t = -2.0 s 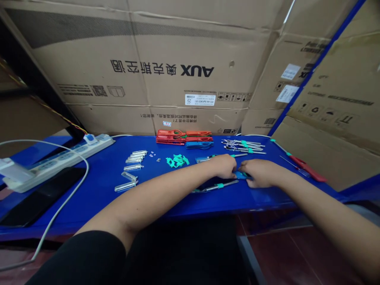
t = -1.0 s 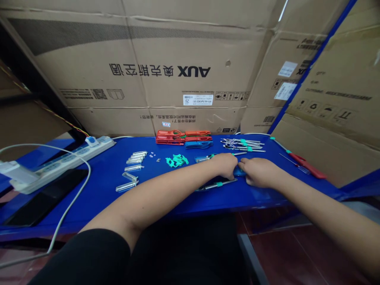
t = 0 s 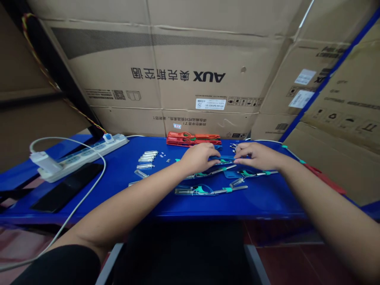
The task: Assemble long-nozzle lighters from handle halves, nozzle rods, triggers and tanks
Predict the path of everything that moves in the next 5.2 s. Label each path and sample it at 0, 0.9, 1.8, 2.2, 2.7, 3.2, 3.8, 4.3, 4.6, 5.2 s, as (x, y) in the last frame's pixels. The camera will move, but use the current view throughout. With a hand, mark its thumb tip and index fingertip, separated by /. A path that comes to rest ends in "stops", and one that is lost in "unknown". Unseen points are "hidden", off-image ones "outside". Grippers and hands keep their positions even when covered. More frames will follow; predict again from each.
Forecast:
blue handle half: (224, 161) (215, 162) stops
clear fuel tank: (185, 191) (185, 191) (185, 191) (185, 189) (185, 194) (185, 191) (186, 192) (173, 186) (145, 197) (143, 189)
left hand: (218, 160)/(218, 154) (193, 163)/(195, 164) (188, 175)/(188, 172) (185, 188)/(188, 185) (186, 198)/(189, 194) (187, 194)/(187, 194) (186, 194)/(188, 193) (170, 189)/(175, 187) (145, 202)/(150, 195) (165, 186)/(169, 177)
right hand: (235, 160)/(236, 163) (223, 153)/(222, 154) (198, 176)/(203, 179) (200, 181)/(202, 178) (199, 196)/(198, 196) (197, 194)/(199, 194) (198, 194)/(200, 194) (203, 184)/(203, 183) (222, 164)/(220, 162) (221, 164)/(221, 165)

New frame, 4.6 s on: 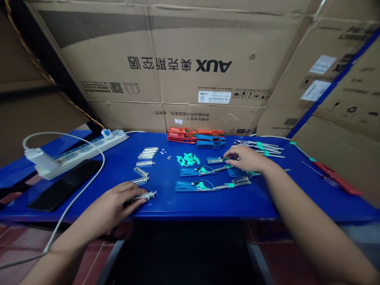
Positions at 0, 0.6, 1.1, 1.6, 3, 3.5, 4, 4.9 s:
clear fuel tank: (145, 196) (142, 188) (142, 188) (142, 188) (142, 188) (142, 188) (142, 188) hidden
clear fuel tank: (241, 180) (241, 180) (241, 180) (241, 180) (246, 174) (154, 160) (123, 175) (125, 172)
left hand: (144, 202)/(150, 193) (165, 186)/(169, 175) (217, 162)/(215, 157) (214, 163)/(213, 158) (245, 181)/(238, 178) (158, 165)/(157, 164) (130, 178)/(131, 172) (203, 172)/(203, 170)
right hand: (226, 162)/(224, 160) (225, 162)/(225, 162) (226, 161)/(226, 163) (225, 160)/(225, 163) (251, 173)/(250, 175) (252, 173)/(251, 173) (252, 171)/(250, 172) (230, 157)/(231, 158)

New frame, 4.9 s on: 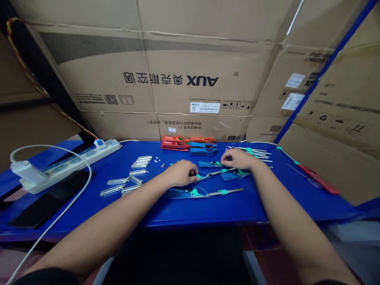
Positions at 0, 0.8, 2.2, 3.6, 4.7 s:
blue handle half: hidden (198, 178) (198, 180) (200, 180) (190, 181)
metal nozzle rod with green collar: (265, 172) (265, 172) (254, 166) stops
green plastic trigger: (194, 192) (194, 192) (194, 192) (202, 174) hidden
left hand: (196, 179)/(196, 177) (193, 179)/(202, 176) (200, 171)/(206, 176) (203, 170)/(201, 174) (179, 155)/(180, 157)
right hand: (222, 163)/(223, 164) (220, 164)/(216, 161) (241, 169)/(242, 171) (246, 166)/(248, 167) (200, 159)/(196, 159)

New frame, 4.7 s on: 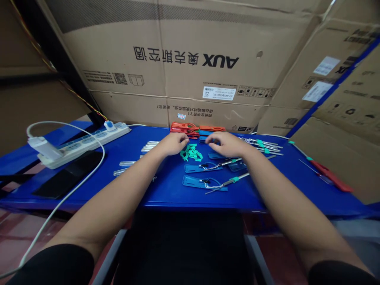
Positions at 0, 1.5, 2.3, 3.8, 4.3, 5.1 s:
blue handle half: (199, 168) (201, 168) (212, 169) stops
metal nozzle rod with green collar: hidden hidden hidden (246, 156) (242, 157) (234, 158)
metal nozzle rod with green collar: (266, 158) (266, 158) hidden hidden (262, 160) (254, 162)
left hand: (189, 142)/(189, 145) (194, 178)/(198, 170) (218, 157)/(216, 156) (236, 160)/(234, 160) (213, 152)/(213, 151) (211, 153)/(210, 154)
right hand: (211, 147)/(206, 147) (207, 164)/(207, 166) (228, 154)/(226, 154) (258, 158)/(250, 156) (265, 164)/(261, 162) (238, 165)/(230, 159)

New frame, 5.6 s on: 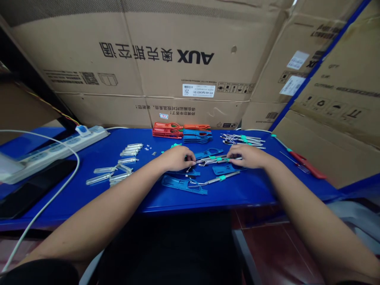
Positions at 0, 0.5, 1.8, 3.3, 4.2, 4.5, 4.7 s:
blue handle half: (183, 185) (183, 185) (183, 185) (186, 190) (180, 175) stops
blue handle half: (187, 173) (187, 173) (187, 173) (187, 173) (178, 171) stops
blue handle half: (224, 169) (224, 169) (224, 169) (224, 169) (202, 154) (200, 153) (201, 157)
metal nozzle rod with green collar: (222, 177) (222, 177) (215, 165) (242, 143) hidden hidden hidden
metal nozzle rod with green collar: (218, 160) (218, 159) (211, 161) (239, 140) hidden hidden hidden
metal nozzle rod with green collar: (222, 158) (221, 156) (210, 158) (239, 138) hidden hidden hidden
metal nozzle rod with green collar: (229, 160) (228, 161) (218, 159) (243, 140) hidden hidden hidden
left hand: (194, 163)/(194, 163) (195, 163)/(195, 164) (187, 156)/(195, 156) (177, 192)/(179, 180) (177, 185)/(177, 172) (174, 182)/(174, 172) (172, 183)/(170, 177)
right hand: (231, 161)/(228, 161) (230, 164)/(227, 163) (220, 170)/(213, 159) (237, 145)/(233, 140) (212, 156)/(205, 149) (209, 158)/(206, 153) (211, 162)/(209, 158)

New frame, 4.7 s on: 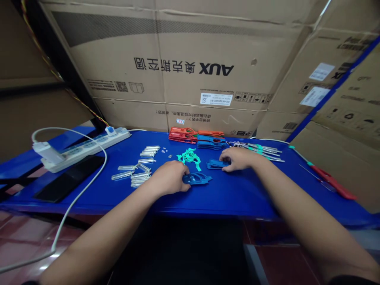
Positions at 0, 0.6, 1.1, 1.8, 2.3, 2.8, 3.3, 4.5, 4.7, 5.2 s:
blue handle half: (196, 180) (184, 146) (179, 143) (180, 146) (182, 147) (184, 147) (178, 143) stops
blue handle half: (196, 177) (184, 143) (178, 141) (178, 142) (181, 144) (183, 144) (178, 140) stops
blue handle half: (217, 166) (219, 166) (193, 140) (180, 127) (186, 136) stops
blue handle half: (217, 163) (219, 163) (194, 138) (180, 125) (186, 134) stops
left hand: (187, 186)/(184, 180) (176, 149)/(176, 146) (173, 145)/(172, 141) (172, 152)/(168, 134) (174, 152)/(173, 145) (174, 152)/(174, 147) (171, 146)/(171, 136) (132, 171)/(137, 158) (143, 172)/(146, 160) (150, 180)/(155, 167)
right hand: (224, 169)/(222, 164) (224, 171)/(222, 166) (199, 146)/(201, 142) (181, 133)/(181, 129) (188, 131)/(189, 131) (197, 152)/(196, 150) (191, 145)/(191, 146) (180, 163)/(177, 157) (173, 164)/(172, 159) (159, 168)/(161, 168)

